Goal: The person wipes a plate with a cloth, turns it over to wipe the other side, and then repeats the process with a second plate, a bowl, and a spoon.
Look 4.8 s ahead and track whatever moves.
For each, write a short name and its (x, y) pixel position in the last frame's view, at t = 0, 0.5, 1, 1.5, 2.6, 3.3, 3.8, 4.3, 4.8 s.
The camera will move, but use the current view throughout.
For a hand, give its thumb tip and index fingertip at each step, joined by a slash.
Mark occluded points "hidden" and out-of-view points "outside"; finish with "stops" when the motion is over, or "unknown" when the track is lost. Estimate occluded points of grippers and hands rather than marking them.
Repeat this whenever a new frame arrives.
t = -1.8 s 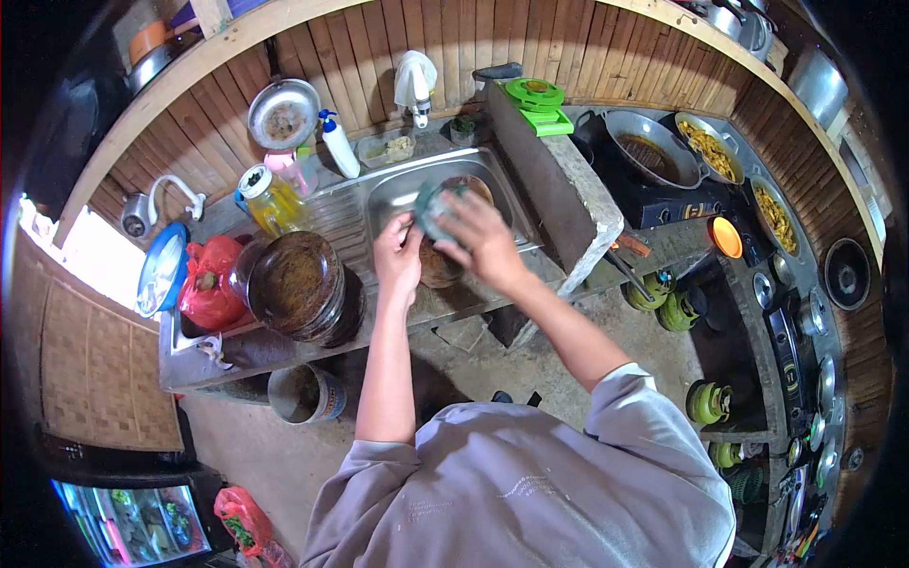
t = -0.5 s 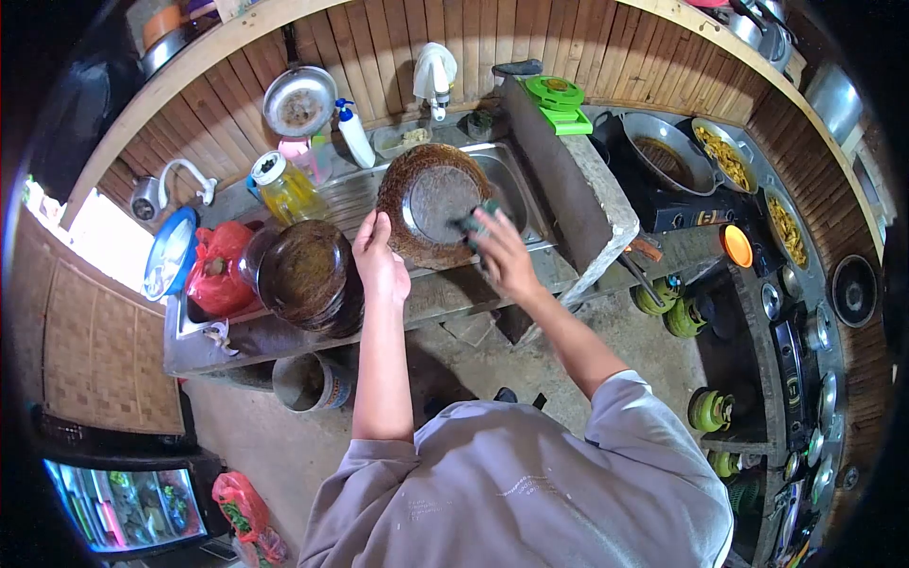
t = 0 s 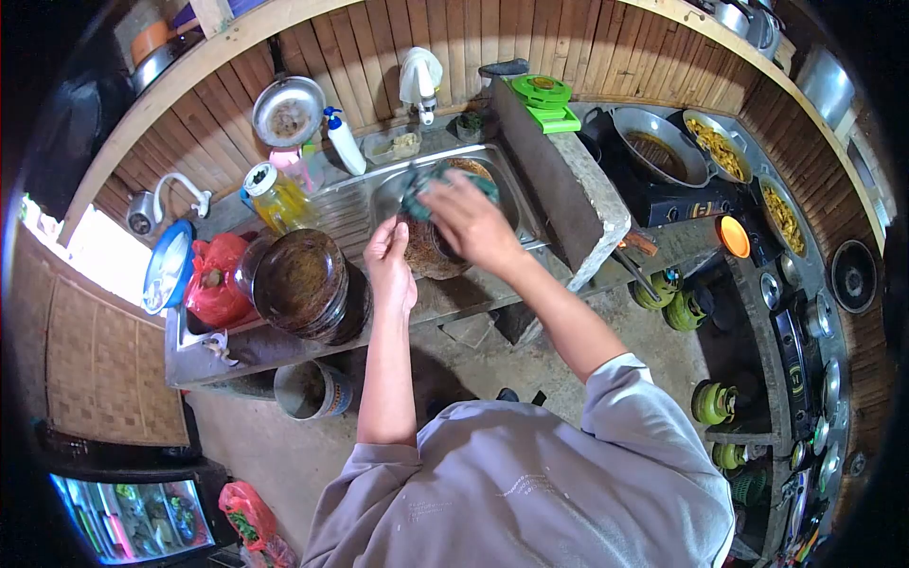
brown speckled plate: (442, 220) (449, 224) (421, 222) (427, 233) (292, 283) (294, 275) stops
green checked cloth: (438, 190) (453, 203) (488, 236) (482, 269) (498, 270) stops
left hand: (402, 226)/(401, 213) (406, 229)/(402, 219) (379, 236)/(375, 227) (398, 244)/(395, 236) (282, 329)/(285, 317) (294, 327)/(293, 315) (291, 316)/(288, 305) (408, 278)/(409, 265) (447, 227)/(425, 218)
right hand: (440, 216)/(427, 192) (455, 233)/(440, 212) (489, 261)/(481, 245) (486, 262)/(482, 236) (319, 300)/(321, 277) (317, 324)/(306, 290) (334, 322)/(332, 286) (452, 251)/(458, 230) (471, 229)/(479, 217)

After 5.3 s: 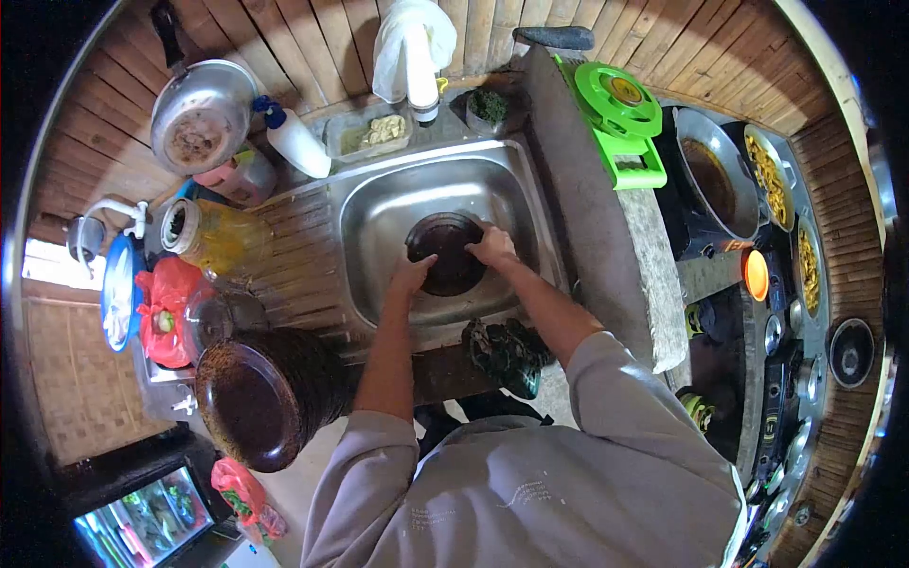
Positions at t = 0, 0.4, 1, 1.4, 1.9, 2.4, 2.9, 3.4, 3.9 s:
brown speckled plate: (447, 253) (446, 257) (414, 258) (415, 288) (406, 330) (423, 365) (427, 384) (422, 394) (402, 380)
green checked cloth: (507, 355) (507, 355) (507, 355) (507, 355) (490, 348) (454, 346) (456, 346) (478, 356) (458, 367)
left hand: (434, 256)/(407, 247) (425, 248)/(405, 246) (374, 249)/(392, 257) (387, 294)/(398, 278) (371, 345)/(368, 314) (364, 383)/(375, 340) (353, 399)/(367, 361) (358, 409)/(373, 372) (332, 398)/(349, 367)
right hand: (466, 249)/(474, 217) (463, 249)/(482, 228) (431, 281)/(434, 261) (450, 339)/(444, 322) (482, 379)/(488, 347) (456, 399)/(474, 375) (453, 397)/(438, 381) (454, 402)/(447, 386) (444, 420)/(433, 402)

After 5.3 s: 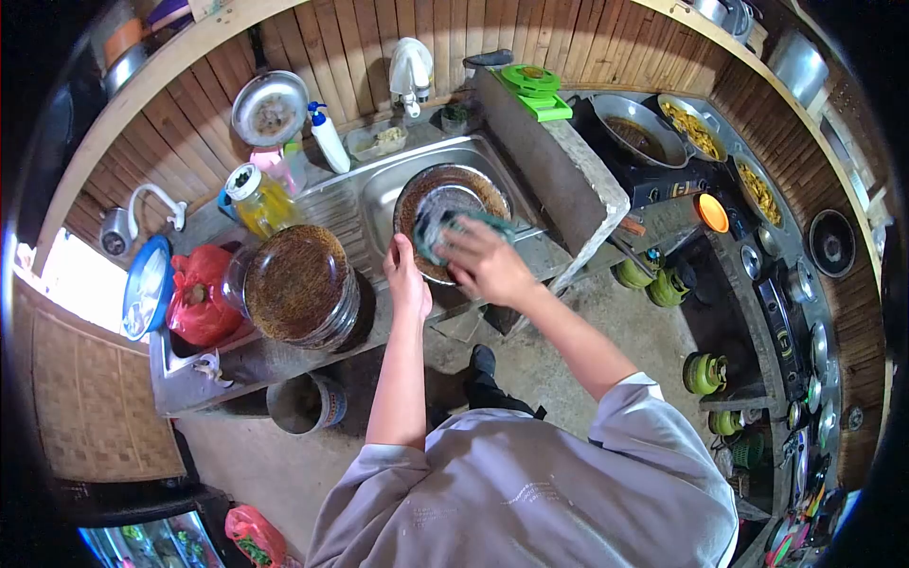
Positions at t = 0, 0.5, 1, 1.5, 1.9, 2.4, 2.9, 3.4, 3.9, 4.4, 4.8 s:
brown speckled plate: (452, 223) (451, 231) (436, 221) (432, 222) (451, 236) (452, 212) (456, 199) (466, 208) (458, 223) (436, 227) (448, 250)
green checked cloth: (457, 233) (474, 185) (461, 217) (453, 228) (473, 180) (487, 195) (472, 234) (440, 207) (430, 200) (430, 256) (484, 212)
left hand: (396, 232)/(399, 229) (399, 240)/(406, 236) (378, 231)/(394, 226) (374, 230)/(385, 233) (394, 228)/(407, 233) (389, 212)/(407, 231) (421, 214)/(420, 210) (435, 233)/(441, 223) (428, 247)/(432, 235) (403, 250)/(408, 242) (413, 267)/(418, 259)
right hand: (457, 270)/(438, 249) (457, 212)/(449, 186) (463, 249)/(443, 229) (451, 263)/(431, 243) (476, 207)/(465, 162) (498, 211)/(489, 186) (478, 256)/(464, 231) (441, 234)/(435, 208) (433, 228)/(420, 203) (441, 285)/(422, 260) (485, 236)/(483, 212)

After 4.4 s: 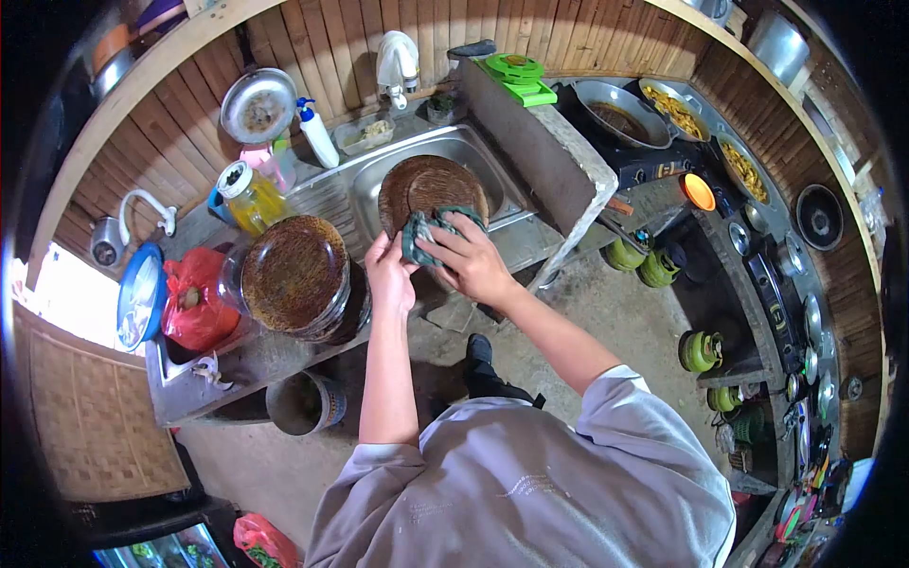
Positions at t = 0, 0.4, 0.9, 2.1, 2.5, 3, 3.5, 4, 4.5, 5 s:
brown speckled plate: (433, 207) (448, 224) (430, 207) (382, 182) (316, 246) (295, 272) stops
green checked cloth: (429, 236) (478, 192) (487, 181) (496, 243) (496, 243) (496, 243) (496, 243) (496, 243) (484, 236) (486, 201)
left hand: (400, 233)/(404, 226) (411, 250)/(416, 242) (405, 237)/(408, 234) (363, 230)/(346, 218) (308, 296)/(309, 277) (312, 325)/(311, 306) (322, 313)/(299, 299) (343, 297)/(338, 286) (447, 251)/(448, 242) (446, 204)/(443, 199)
right hand: (440, 265)/(421, 240) (480, 215)/(478, 192) (487, 196)/(485, 183) (441, 170)/(449, 111) (351, 197)/(343, 164) (349, 252)/(327, 219) (343, 261)/(321, 221) (391, 258)/(378, 236) (492, 256)/(484, 225) (494, 221)/(490, 196)

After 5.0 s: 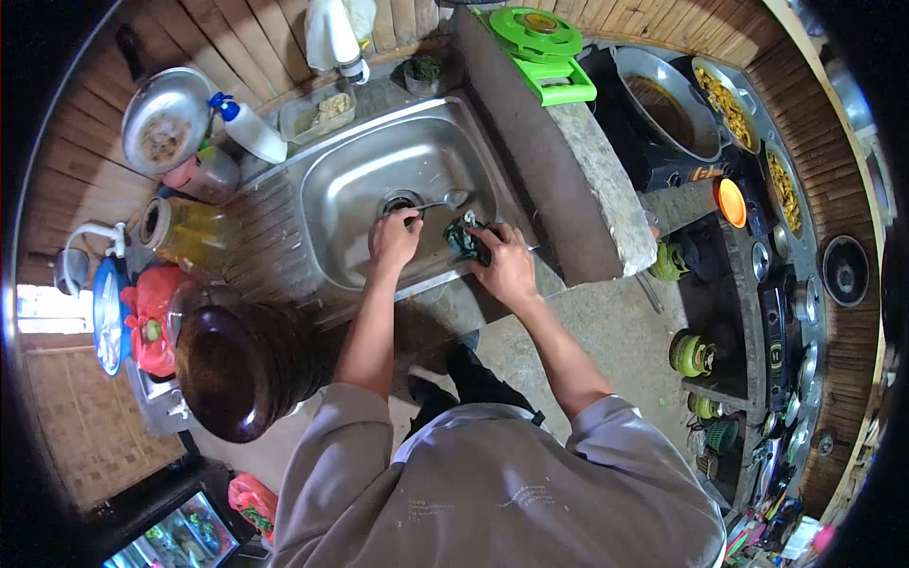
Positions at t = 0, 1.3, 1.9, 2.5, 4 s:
green checked cloth: (469, 237) (457, 201) (390, 301) (411, 353) (451, 330)
metal spoon: (435, 204) (435, 234) (397, 289) (419, 339) (386, 251)
left hand: (419, 223)/(415, 213) (429, 244)/(427, 235) (387, 348)/(390, 337) (415, 377)/(416, 369) (365, 287)/(361, 272)
right hand: (476, 267)/(474, 232) (443, 192)/(452, 172) (368, 289)/(378, 269) (397, 332)/(399, 322) (429, 334)/(436, 314)

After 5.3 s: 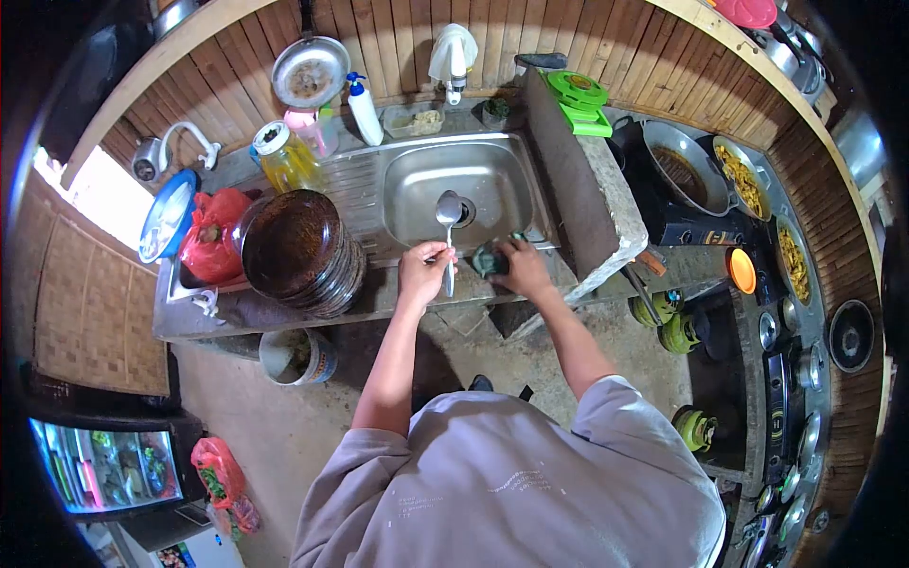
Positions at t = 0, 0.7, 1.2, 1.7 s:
green checked cloth: (493, 258) (507, 258) (522, 255) (489, 270)
metal spoon: (449, 239) (462, 244) (465, 240) (363, 225)
left hand: (450, 250)/(452, 249) (463, 256)/(463, 254) (468, 254)/(469, 252) (367, 246)/(368, 241)
right hand: (495, 277)/(498, 242) (521, 276)/(519, 251) (515, 251)/(523, 230) (376, 180)/(374, 162)

